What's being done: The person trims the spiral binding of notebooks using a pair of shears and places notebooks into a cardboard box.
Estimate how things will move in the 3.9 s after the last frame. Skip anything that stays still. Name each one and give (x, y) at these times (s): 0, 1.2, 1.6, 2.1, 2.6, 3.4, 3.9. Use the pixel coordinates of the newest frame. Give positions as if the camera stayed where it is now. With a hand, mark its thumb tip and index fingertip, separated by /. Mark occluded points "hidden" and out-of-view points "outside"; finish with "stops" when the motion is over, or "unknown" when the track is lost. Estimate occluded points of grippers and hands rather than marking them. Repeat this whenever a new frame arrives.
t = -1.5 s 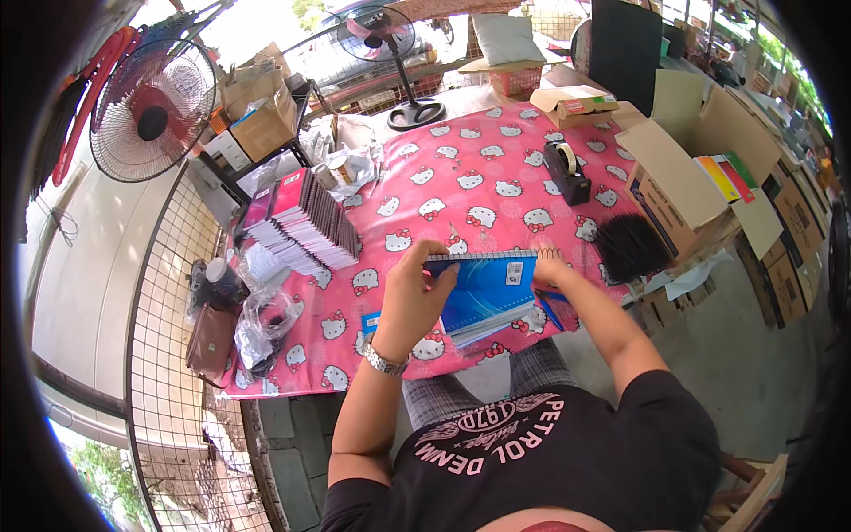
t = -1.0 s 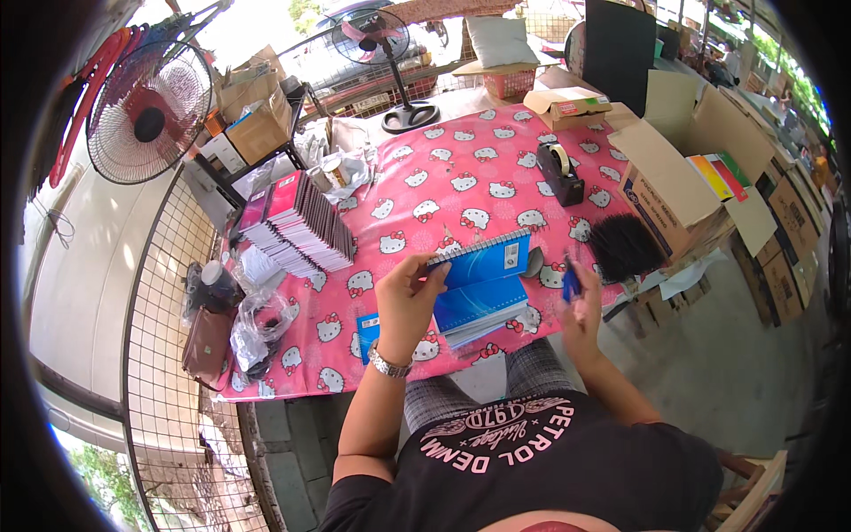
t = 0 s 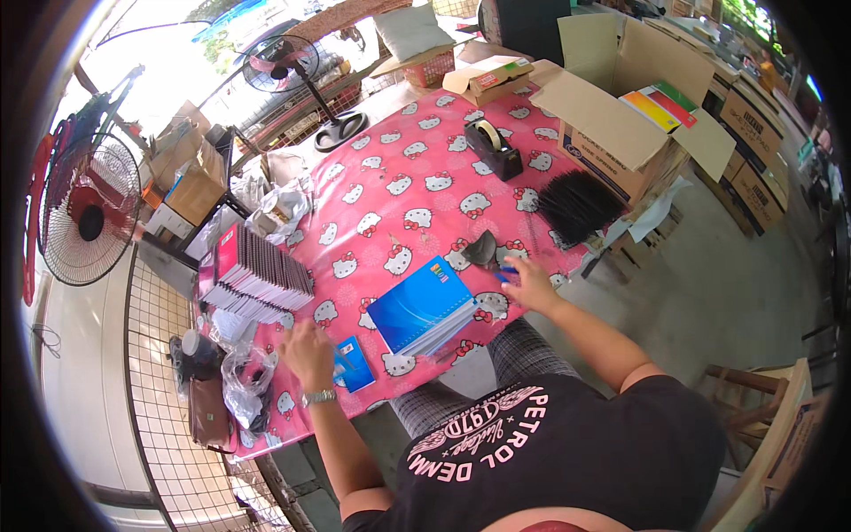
blue-handled cutters: (508, 275) (498, 299) stops
dark gray rubber pad: (480, 249) (480, 249) (480, 249) (480, 249) (480, 249) (486, 259) (435, 263)
blue spiral notebook: (419, 305) (424, 291) (415, 291) (413, 291) (410, 287) (408, 302) (415, 301)
black spiral coil: hidden (480, 249) (472, 262) (473, 257) (508, 245) (487, 269) (492, 269)
left hand: (317, 333)/(315, 328) (419, 267)/(405, 257) (429, 278)/(413, 269) (436, 275)/(424, 258) (440, 287)/(422, 272) (416, 299)/(391, 283) (420, 295)/(392, 285)
right hand: (501, 282)/(506, 257) (460, 250)/(444, 238) (470, 261)/(444, 251) (456, 272)/(437, 245) (462, 267)/(470, 244) (498, 263)/(514, 247) (476, 255)/(447, 237)

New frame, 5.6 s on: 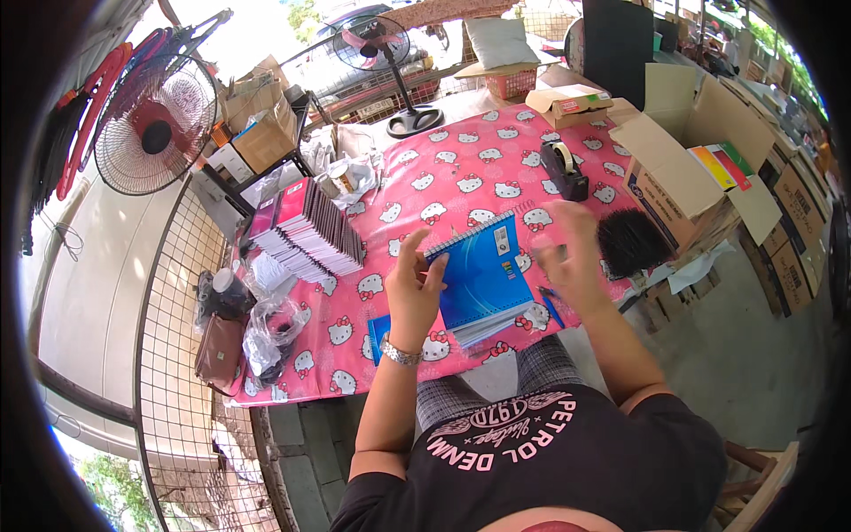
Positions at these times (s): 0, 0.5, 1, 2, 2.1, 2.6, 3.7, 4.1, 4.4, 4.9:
dark gray rubber pad: (556, 257) (558, 254) (558, 254) hidden hidden hidden (526, 230) (503, 232) (499, 240) (547, 260)
blue spiral notebook: (476, 255) (459, 239) (396, 245) (392, 326) stops
blue spiral notebook: (485, 298) (485, 298) (485, 298) (508, 280) (507, 276) (506, 271) (500, 275) (488, 280) (486, 279) (493, 266)
black spiral coil: (472, 230) (450, 236) hidden hidden hidden hidden hidden hidden hidden hidden
black spiral coil: hidden hidden hidden (560, 260) (553, 254) (546, 262) (568, 267) (521, 262) (519, 256) (501, 246)
left hand: (441, 254)/(435, 249) (441, 254)/(434, 244) (389, 282)/(384, 276) (483, 286)/(493, 266) (494, 272)/(494, 255) (501, 270)/(495, 259) (501, 273)/(480, 257) (458, 276)/(447, 259) (461, 273)/(448, 258) (458, 264)/(448, 252)
right hand: (543, 237)/(548, 207) (458, 245)/(457, 230) (455, 247)/(455, 238) (543, 260)/(535, 246) (536, 254)/(529, 240) (534, 261)/(524, 249) (544, 244)/(512, 233) (523, 253)/(489, 240) (514, 249)/(478, 238) (539, 265)/(548, 248)

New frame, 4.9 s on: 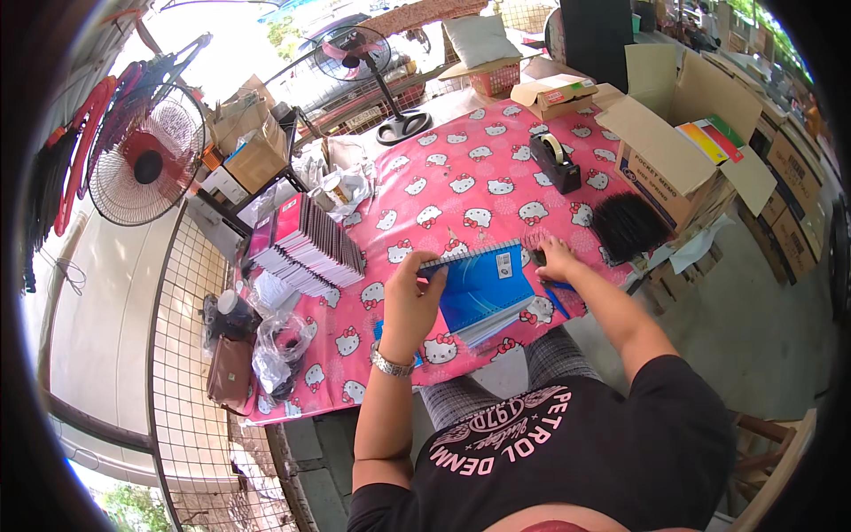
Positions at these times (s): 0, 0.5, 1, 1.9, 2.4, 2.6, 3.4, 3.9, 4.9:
blue spiral notebook: (479, 270) (456, 274) (423, 239) (399, 361) (383, 342) stops
blue spiral notebook: (485, 301) (485, 301) (485, 301) (485, 301) (485, 301) (466, 288) (490, 275) (488, 274) (501, 271)
black spiral coil: (485, 249) (442, 260) (424, 232) hidden hidden hidden hidden hidden hidden
black spiral coil: hidden hidden hidden hidden hidden (564, 217) (520, 255) (527, 260) (533, 266)
left hand: (445, 272)/(435, 261) (439, 271)/(428, 262) (422, 279)/(412, 259) (394, 330)/(392, 321) (440, 295)/(441, 268) (492, 327)/(495, 299) (474, 267)/(470, 256) (493, 271)/(489, 250) (494, 277)/(488, 262)
right hand: (529, 262)/(536, 245) (468, 270)/(463, 245) (432, 278)/(437, 269) (584, 245)/(592, 237) (597, 220)/(593, 207) (559, 214)/(556, 205) (513, 258)/(503, 245) (513, 264)/(500, 242) (509, 236)/(507, 227)

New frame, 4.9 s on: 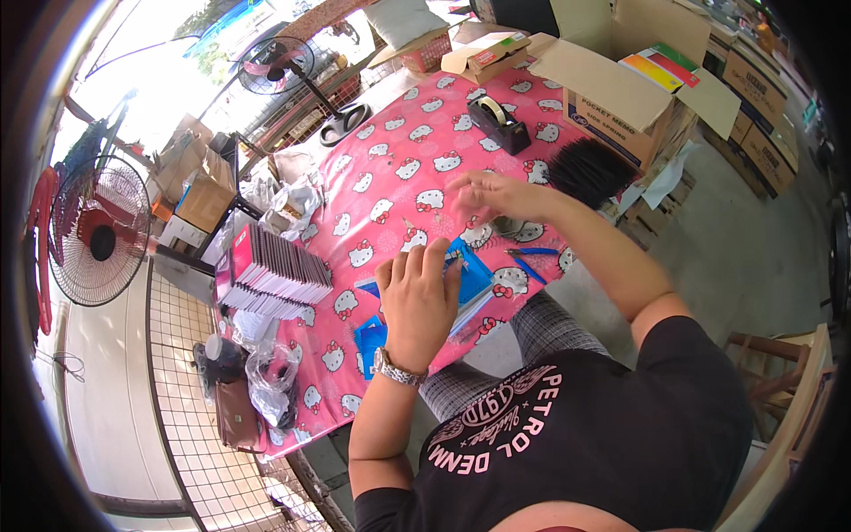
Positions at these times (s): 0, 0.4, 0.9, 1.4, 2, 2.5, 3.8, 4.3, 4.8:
dark gray rubber pad: (507, 225) (453, 191) (465, 217) (426, 225) (513, 225) stops
blue spiral notebook: (441, 269) (426, 276) (422, 287) (404, 289) (395, 285) (354, 300) (328, 314) (355, 331) (355, 331)
black spiral coil: (499, 239) (502, 239) (482, 231) (455, 247) (440, 234) (396, 254) hidden hidden hidden
left hand: (457, 260)/(447, 245) (436, 266)/(415, 256) (422, 273)/(402, 261) (416, 273)/(394, 261) (398, 269)/(385, 258) (395, 270)/(382, 264) (338, 326)/(332, 326) (394, 317)/(382, 308) (434, 289)/(436, 269)
right hand: (471, 208)/(468, 197) (466, 207)/(464, 205) (476, 234)/(438, 231) (440, 239)/(407, 232) (503, 180)/(509, 156) (414, 266)/(399, 242) (409, 224)/(405, 217) (568, 189)/(570, 188) (563, 184)/(561, 181)

